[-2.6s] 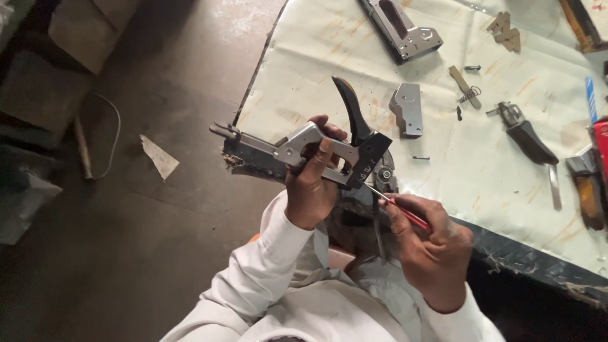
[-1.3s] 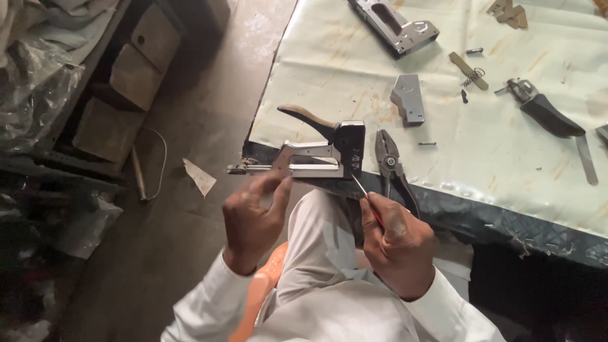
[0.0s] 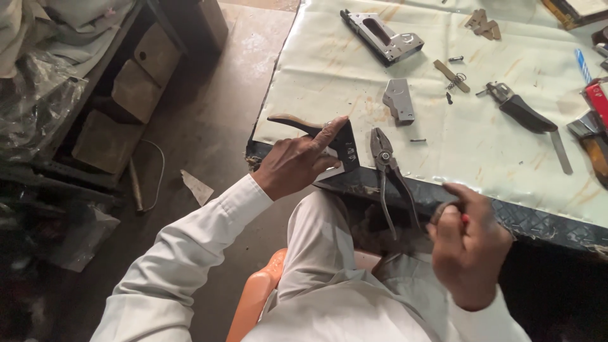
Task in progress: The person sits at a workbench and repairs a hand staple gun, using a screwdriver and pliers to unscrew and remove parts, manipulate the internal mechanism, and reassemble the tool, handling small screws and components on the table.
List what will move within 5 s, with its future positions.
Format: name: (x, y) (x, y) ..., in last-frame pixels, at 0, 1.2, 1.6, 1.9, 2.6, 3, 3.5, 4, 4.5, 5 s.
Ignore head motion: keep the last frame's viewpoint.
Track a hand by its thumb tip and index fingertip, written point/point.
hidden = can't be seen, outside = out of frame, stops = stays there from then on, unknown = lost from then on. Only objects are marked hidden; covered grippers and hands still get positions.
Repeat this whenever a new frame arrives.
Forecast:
red-handled screwdriver: (464, 219) hidden (425, 146) (374, 175) (369, 172) (366, 169) (380, 160) (376, 162) (393, 202) (394, 203)
small metal pin: (418, 141) (418, 141) (411, 141) (353, 164) hidden hidden hidden hidden hidden hidden
left hand: (338, 167)/(341, 111) (336, 172)/(334, 117) (334, 166)/(330, 112) (335, 166)/(331, 112) (333, 168)/(328, 113) (333, 167)/(328, 112) (332, 167)/(329, 115) (330, 168)/(328, 114) (328, 168)/(328, 116) (328, 164)/(325, 112)
right hand: (456, 202)/(455, 185) (464, 156)/(464, 148) (414, 145)/(418, 143) (364, 176)/(358, 164) (351, 170)/(351, 162) (349, 168)/(350, 160) (350, 167)/(350, 143) (343, 169)/(347, 158) (343, 171)/(337, 152) (344, 167)/(338, 149)

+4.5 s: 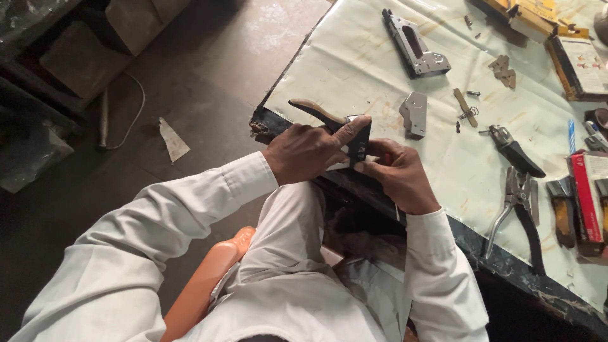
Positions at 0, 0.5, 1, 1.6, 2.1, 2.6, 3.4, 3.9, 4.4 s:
silver staple gun with black head and lever: (352, 143) (351, 141) (359, 141) (368, 149) (373, 117) (363, 120) (366, 146) (369, 166) (378, 167)
red-handled screwdriver: (396, 209) (397, 210) (394, 170) (399, 220) (398, 185) (390, 191) (407, 183) (409, 188) (378, 231)
left hand: (344, 159)/(364, 108) (347, 155)/(362, 103) (344, 158)/(371, 104) (390, 126)/(404, 96) (327, 88)/(369, 93) (367, 153)/(357, 124) (367, 168)/(369, 157) (366, 179)/(372, 163) (365, 182)/(373, 177)
right hand: (357, 167)/(355, 146) (360, 163)/(358, 144) (371, 166)/(367, 152) (417, 165)/(397, 149) (408, 151)/(387, 130) (399, 154)/(379, 146) (390, 178)/(394, 140) (395, 188)/(395, 154) (401, 185)/(397, 152)

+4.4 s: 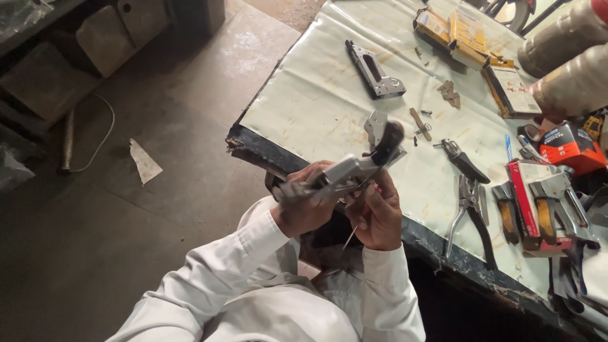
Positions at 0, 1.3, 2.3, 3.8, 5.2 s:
silver staple gun with black head and lever: (351, 171) (386, 187) (355, 193) (350, 185) (389, 162)
red-handled screwdriver: (354, 230) (368, 249) hidden (340, 185) (500, 212)
left hand: (341, 184)/(348, 179) (356, 203)/(365, 192) (335, 169)/(345, 169) (325, 210)/(332, 199) (364, 176)/(368, 158)
right hand: (372, 186)/(367, 158) (399, 204)/(376, 198) (358, 214)/(345, 199) (342, 208)/(340, 195) (436, 207)/(456, 197)

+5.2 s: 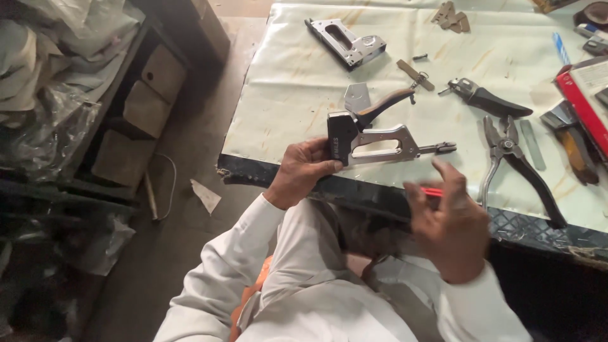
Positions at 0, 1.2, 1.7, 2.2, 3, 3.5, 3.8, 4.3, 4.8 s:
silver staple gun with black head and lever: (367, 138) (374, 136) (377, 142) (379, 144) (381, 137) (374, 137) (366, 136) (336, 149) (316, 173)
red-handled screwdriver: (431, 192) (368, 179) (389, 186) (405, 199) (452, 195) (444, 190) stops
left hand: (340, 165)/(344, 141) (351, 171)/(353, 151) (354, 176)/(359, 145) (358, 178)/(351, 146) (360, 173)/(350, 142) (348, 168)/(351, 143) (340, 168)/(344, 140) (343, 148)/(336, 133) (332, 175)/(332, 135)
right hand: (415, 181)/(439, 160) (387, 173)/(391, 170) (393, 180)/(395, 172) (390, 196)/(396, 190) (424, 193)/(433, 185) (421, 161)/(448, 128) (441, 132)/(459, 101) (369, 182)/(380, 164) (504, 182)/(537, 159)

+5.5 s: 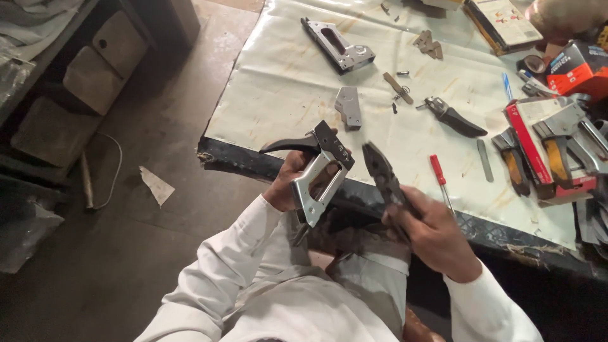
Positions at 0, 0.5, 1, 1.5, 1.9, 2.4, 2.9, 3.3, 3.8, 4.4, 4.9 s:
silver staple gun with black head and lever: (320, 168) (320, 171) (322, 171) (321, 172) (338, 153) (360, 163) (285, 191) (260, 215) (243, 226) (255, 184) (314, 121)
black-handled pliers: (387, 183) (359, 184) (364, 183) (359, 187) (380, 170) (384, 163) stops
left hand: (334, 169)/(340, 152) (330, 172)/(336, 160) (332, 172)/(334, 159) (325, 168)/(329, 159) (336, 163)/(333, 147) (319, 173)/(327, 152) (247, 201)/(252, 174) (237, 213)/(241, 197) (218, 211)/(232, 212) (234, 166)/(245, 164) (297, 95)/(299, 102)
right hand: (395, 208)/(387, 195) (380, 199)/(376, 190) (379, 195)/(376, 198) (379, 205)/(375, 200) (377, 193)/(395, 164) (373, 177)/(364, 165) (335, 227)/(312, 213) (267, 264)/(261, 254) (278, 279)/(271, 270) (438, 228)/(427, 215) (433, 106)/(427, 101)

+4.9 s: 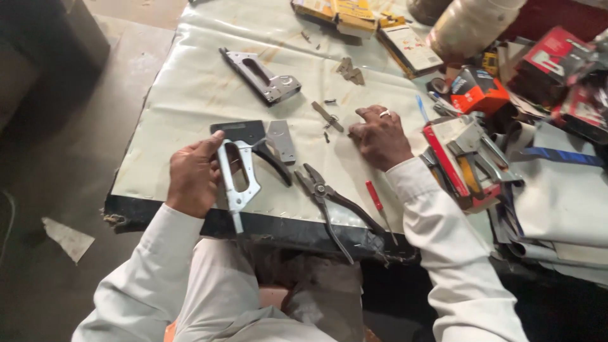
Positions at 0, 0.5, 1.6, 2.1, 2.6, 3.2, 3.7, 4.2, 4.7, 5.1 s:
silver staple gun with black head and lever: (240, 159) (233, 169) (190, 195) (201, 206) (216, 215) (256, 243) (256, 281) (278, 161) (285, 137) (286, 123)
small metal pin: (350, 136) hidden (223, 180) (222, 188) hidden hidden hidden hidden hidden hidden
left hand: (217, 133)/(220, 140) (209, 151)/(220, 148) (193, 181)/(235, 158) (209, 187)/(236, 189) (211, 191)/(246, 194) (241, 213)/(261, 214) (245, 251)/(262, 240) (266, 132)/(271, 116) (272, 120)/(279, 107) (279, 108)/(285, 93)
right hand: (356, 133)/(350, 129) (319, 133)/(316, 126) (239, 180)/(236, 173) (236, 189)/(235, 179) (249, 200)/(245, 189) (275, 225)/(266, 216) (283, 269)/(273, 236) (299, 145)/(283, 126) (298, 120)/(287, 98) (301, 107)/(299, 82)

